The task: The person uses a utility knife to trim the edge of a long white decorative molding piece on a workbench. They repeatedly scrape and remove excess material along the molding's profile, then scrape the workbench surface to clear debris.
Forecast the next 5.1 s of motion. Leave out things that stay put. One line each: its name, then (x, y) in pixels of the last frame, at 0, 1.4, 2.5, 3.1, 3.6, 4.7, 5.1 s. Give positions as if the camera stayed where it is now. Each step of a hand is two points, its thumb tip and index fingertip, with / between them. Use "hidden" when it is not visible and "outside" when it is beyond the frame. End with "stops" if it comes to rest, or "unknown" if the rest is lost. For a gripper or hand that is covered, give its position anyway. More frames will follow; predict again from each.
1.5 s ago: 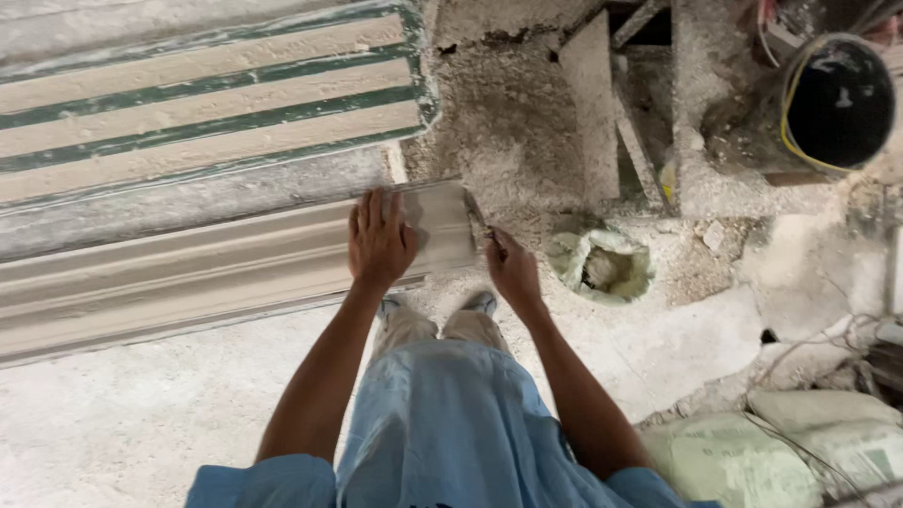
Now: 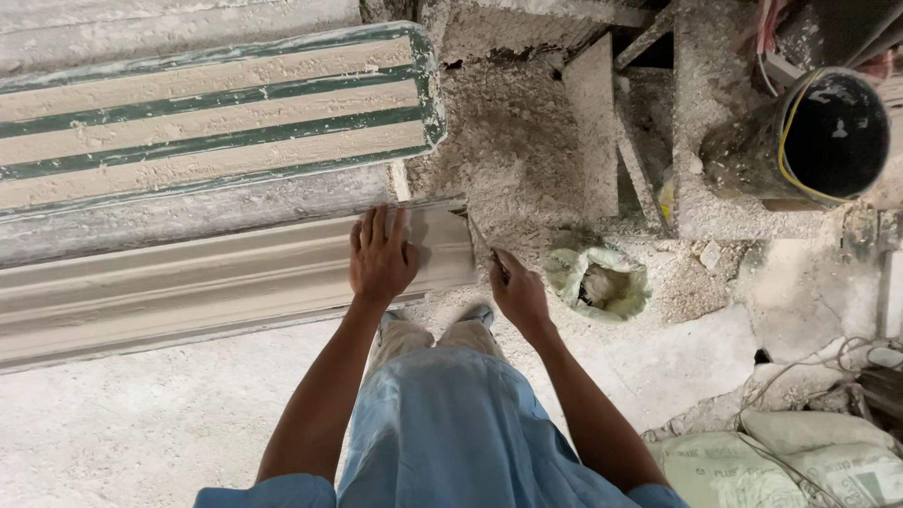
putty knife with purple handle: (487, 246) (515, 303) (497, 315) (512, 309) (516, 294) (484, 244) (553, 233)
left hand: (406, 243)/(399, 206) (402, 229)/(389, 193) (402, 229)/(389, 193) (405, 229)/(392, 189) (402, 230)/(390, 192) (404, 236)/(390, 199) (438, 223)/(415, 185)
right hand: (501, 263)/(503, 250) (511, 310)/(514, 295) (505, 317)/(508, 306) (504, 308)/(507, 296) (509, 298)/(511, 287) (502, 263)/(500, 253) (559, 251)/(550, 244)

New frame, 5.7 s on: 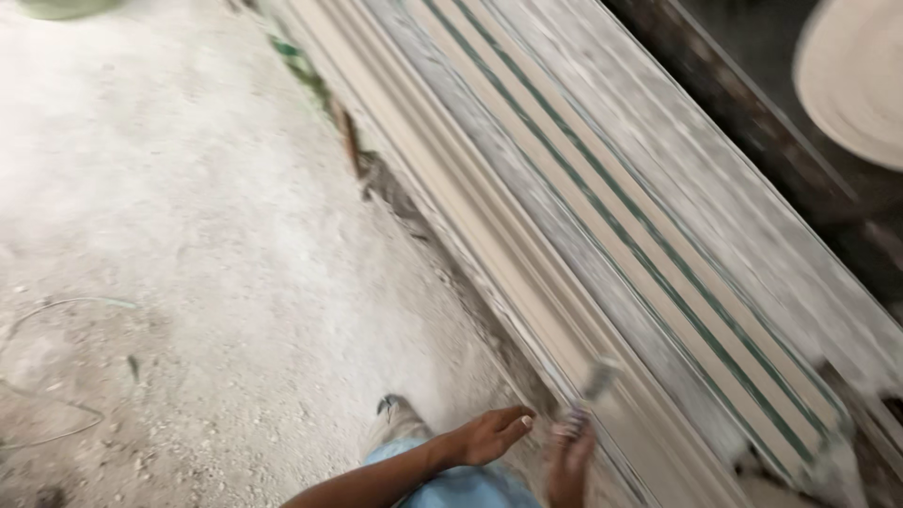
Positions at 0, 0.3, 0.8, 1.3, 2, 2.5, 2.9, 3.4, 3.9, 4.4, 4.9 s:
putty knife with purple handle: (587, 398) (403, 297) (315, 239) (276, 129) outside outside outside outside outside outside outside
left hand: (525, 421)/(530, 417) (410, 311)/(414, 309) (322, 239)/(312, 236) (277, 148)/(268, 130) (240, 7)/outside outside outside outside outside (187, 2)/outside outside
right hand: (568, 423)/(578, 408) (420, 362)/(424, 329) (400, 207)/(387, 203) (338, 97)/(332, 98) outside outside outside outside outside outside outside

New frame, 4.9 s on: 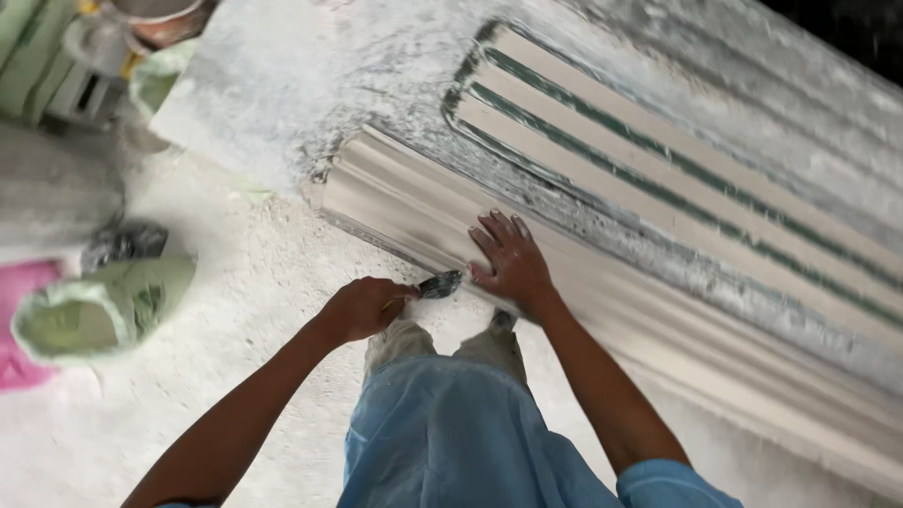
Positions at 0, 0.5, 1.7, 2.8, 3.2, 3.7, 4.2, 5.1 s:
putty knife with purple handle: (425, 291) (467, 305) (496, 313) (589, 355) (615, 370) (666, 386) (671, 389) (719, 415)
left hand: (399, 303)/(415, 295) (433, 310)/(450, 304) (473, 319)/(481, 319) (569, 365)/(580, 361) (595, 381)/(601, 376) (642, 394)/(646, 387) (653, 399)/(661, 391) (699, 425)/(703, 418)
right hand: (472, 264)/(474, 228) (542, 332)/(588, 296) (607, 348)/(656, 321) (630, 384)/(674, 373) (642, 401)/(684, 392) (688, 411)/(729, 403) (707, 418)/(745, 404) (711, 445)/(697, 446)

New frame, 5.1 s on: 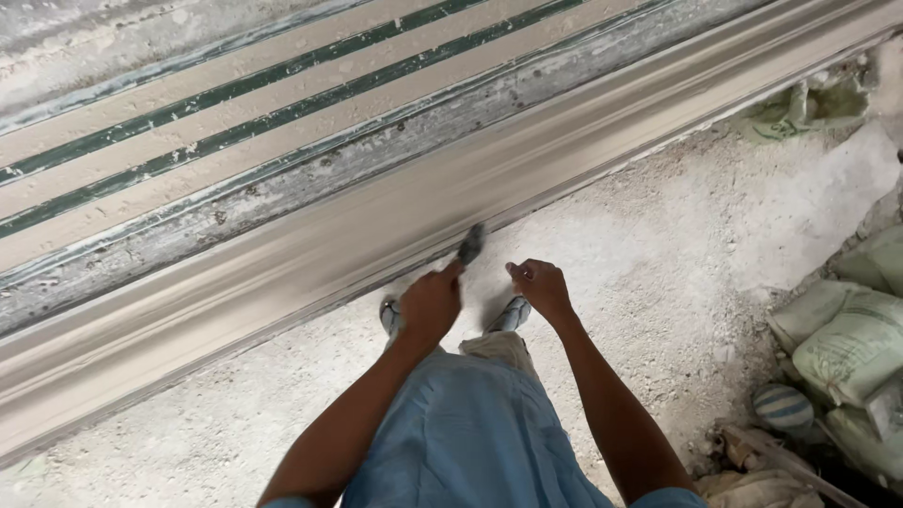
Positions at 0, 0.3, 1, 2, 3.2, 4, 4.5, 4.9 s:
putty knife with purple handle: (464, 254) (487, 237) (550, 212) (635, 175) (686, 159) (776, 115) (787, 96) (815, 77)
left hand: (455, 281)/(460, 268) (479, 263)/(486, 246) (541, 240)/(541, 228) (632, 200)/(629, 190) (687, 182)/(684, 174) (778, 132)/(772, 125) (790, 114)/(781, 108) (810, 98)/(805, 90)
right hand: (512, 266)/(514, 273) (549, 237)/(546, 217) (572, 212)/(591, 174) (633, 194)/(635, 178) (711, 160)/(718, 137) (782, 120)/(761, 121) (799, 115)/(775, 122) (807, 102)/(779, 110)

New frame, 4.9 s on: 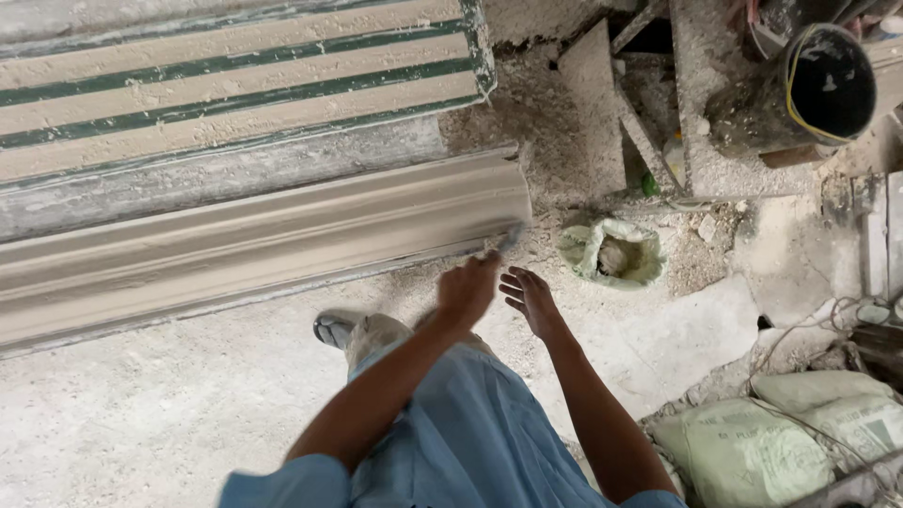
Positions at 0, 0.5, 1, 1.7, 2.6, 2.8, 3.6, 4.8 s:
putty knife with purple handle: (502, 246) (523, 256) (315, 370) (86, 473) outside outside outside outside
left hand: (488, 268)/(494, 256) (512, 276)/(519, 264) (329, 389)/(310, 374) (90, 484)/(123, 469) outside outside outside outside
right hand: (519, 265)/(506, 262) (507, 285)/(507, 288) (434, 316)/(417, 319) (208, 369)/(210, 364) outside outside outside outside

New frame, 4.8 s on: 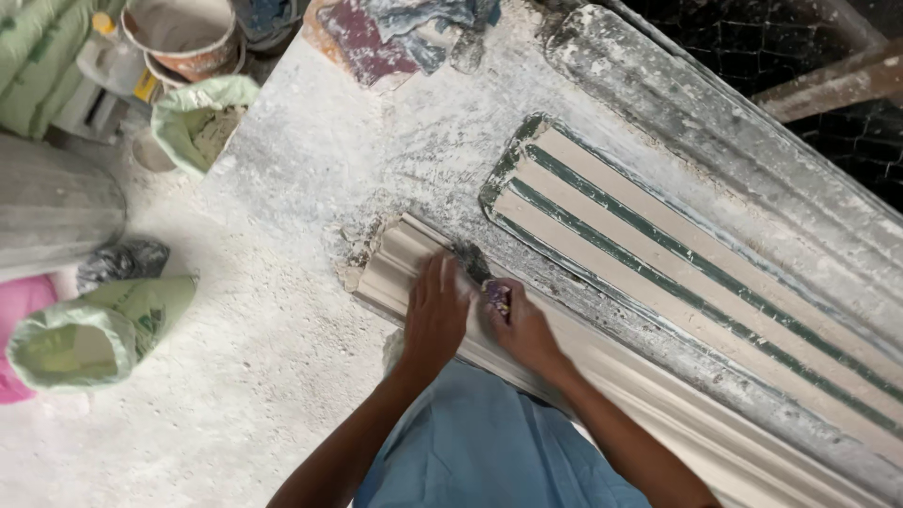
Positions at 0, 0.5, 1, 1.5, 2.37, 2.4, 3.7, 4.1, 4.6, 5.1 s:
putty knife with purple handle: (484, 279) (439, 278) (423, 238) (445, 253) (480, 272) (487, 276) (576, 321) (582, 322) (599, 338) (633, 358)
left hand: (469, 297)/(453, 267) (414, 289)/(419, 270) (388, 233)/(417, 223) (407, 237)/(438, 242) (462, 262)/(485, 264) (464, 264)/(487, 266) (556, 308)/(565, 306) (554, 307)/(580, 306) (573, 320)/(596, 325) (605, 342)/(621, 342)
right hand: (488, 306)/(496, 279) (542, 353)/(562, 328) (587, 370)/(611, 357) (597, 373)/(630, 376) (595, 369)/(630, 372) (594, 368)/(630, 371) (582, 358)/(617, 358) (655, 390)/(689, 382) (655, 388)/(678, 375) (657, 390)/(682, 375)

